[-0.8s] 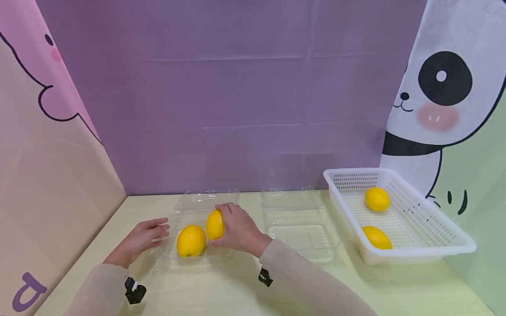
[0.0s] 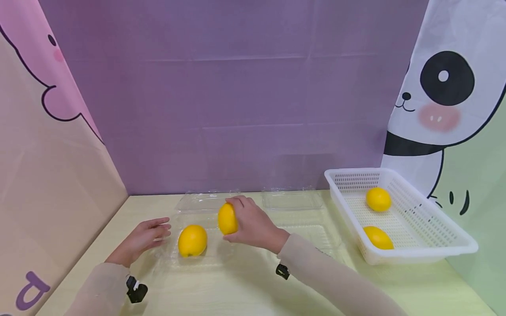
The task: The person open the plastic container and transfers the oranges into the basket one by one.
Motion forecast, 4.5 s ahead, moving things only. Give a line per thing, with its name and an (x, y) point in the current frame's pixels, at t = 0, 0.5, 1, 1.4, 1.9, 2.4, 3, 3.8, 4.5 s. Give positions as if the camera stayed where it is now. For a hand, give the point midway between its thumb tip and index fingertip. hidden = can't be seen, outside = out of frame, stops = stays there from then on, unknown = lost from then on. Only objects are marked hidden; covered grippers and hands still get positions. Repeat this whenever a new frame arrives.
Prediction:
yellow orange: (229, 219) (242, 212) (258, 204) (268, 199) (279, 191) (296, 186) (316, 181) (338, 177) (349, 180)
right hand: (220, 217) (232, 211) (247, 204) (257, 199) (269, 191) (285, 185) (304, 181) (325, 175) (336, 178)

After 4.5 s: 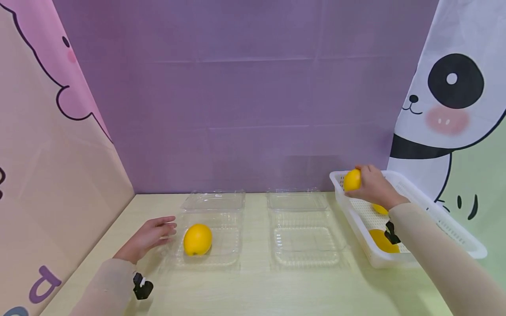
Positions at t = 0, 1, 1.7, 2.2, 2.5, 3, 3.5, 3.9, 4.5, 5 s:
yellow orange: (353, 182) (362, 198) (362, 207) stops
right hand: (341, 180) (345, 181) (332, 179) (320, 178) (311, 179) (297, 182) (283, 185) (271, 189) (255, 195) (241, 205)

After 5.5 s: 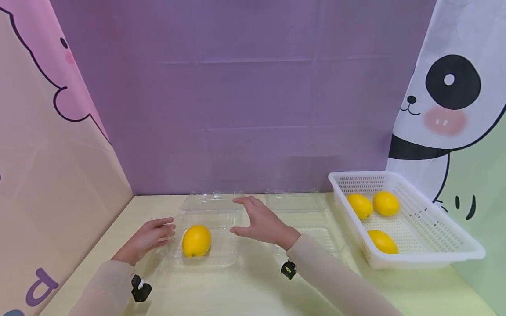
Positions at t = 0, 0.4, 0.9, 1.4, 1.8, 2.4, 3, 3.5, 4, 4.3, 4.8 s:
right hand: (227, 213) (215, 220) (206, 225) (197, 230) (192, 234) (188, 235) (188, 236) (189, 237) (190, 237) (190, 236) (191, 232)

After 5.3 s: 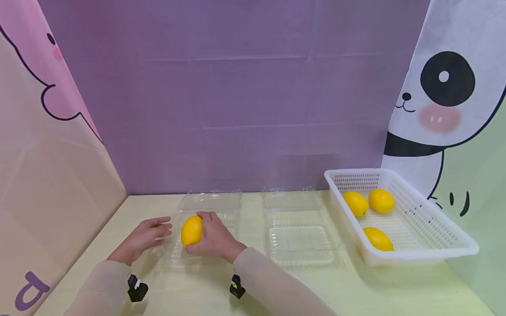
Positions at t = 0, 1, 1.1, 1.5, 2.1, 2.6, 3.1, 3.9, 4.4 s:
yellow orange: (193, 231) (203, 225) (206, 223) (213, 220) (224, 216) (242, 209) (262, 199) (288, 187) (304, 182)
right hand: (187, 229) (198, 222) (200, 221) (207, 218) (217, 214) (234, 207) (254, 199) (279, 185) (295, 181)

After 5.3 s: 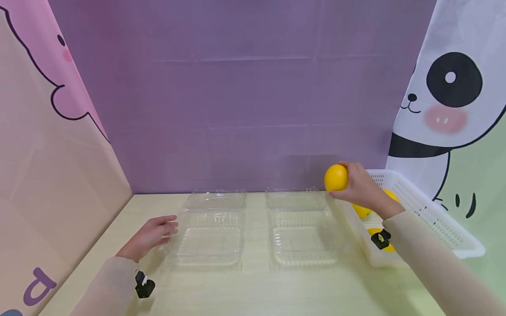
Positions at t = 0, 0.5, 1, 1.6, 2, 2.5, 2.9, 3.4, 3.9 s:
yellow orange: (337, 179) (349, 182) (357, 186) (360, 193) (392, 223) (392, 223) hidden hidden hidden
right hand: (326, 178) (337, 181) (346, 185) (349, 192) (349, 189) (347, 188) (343, 186) (336, 185) unknown

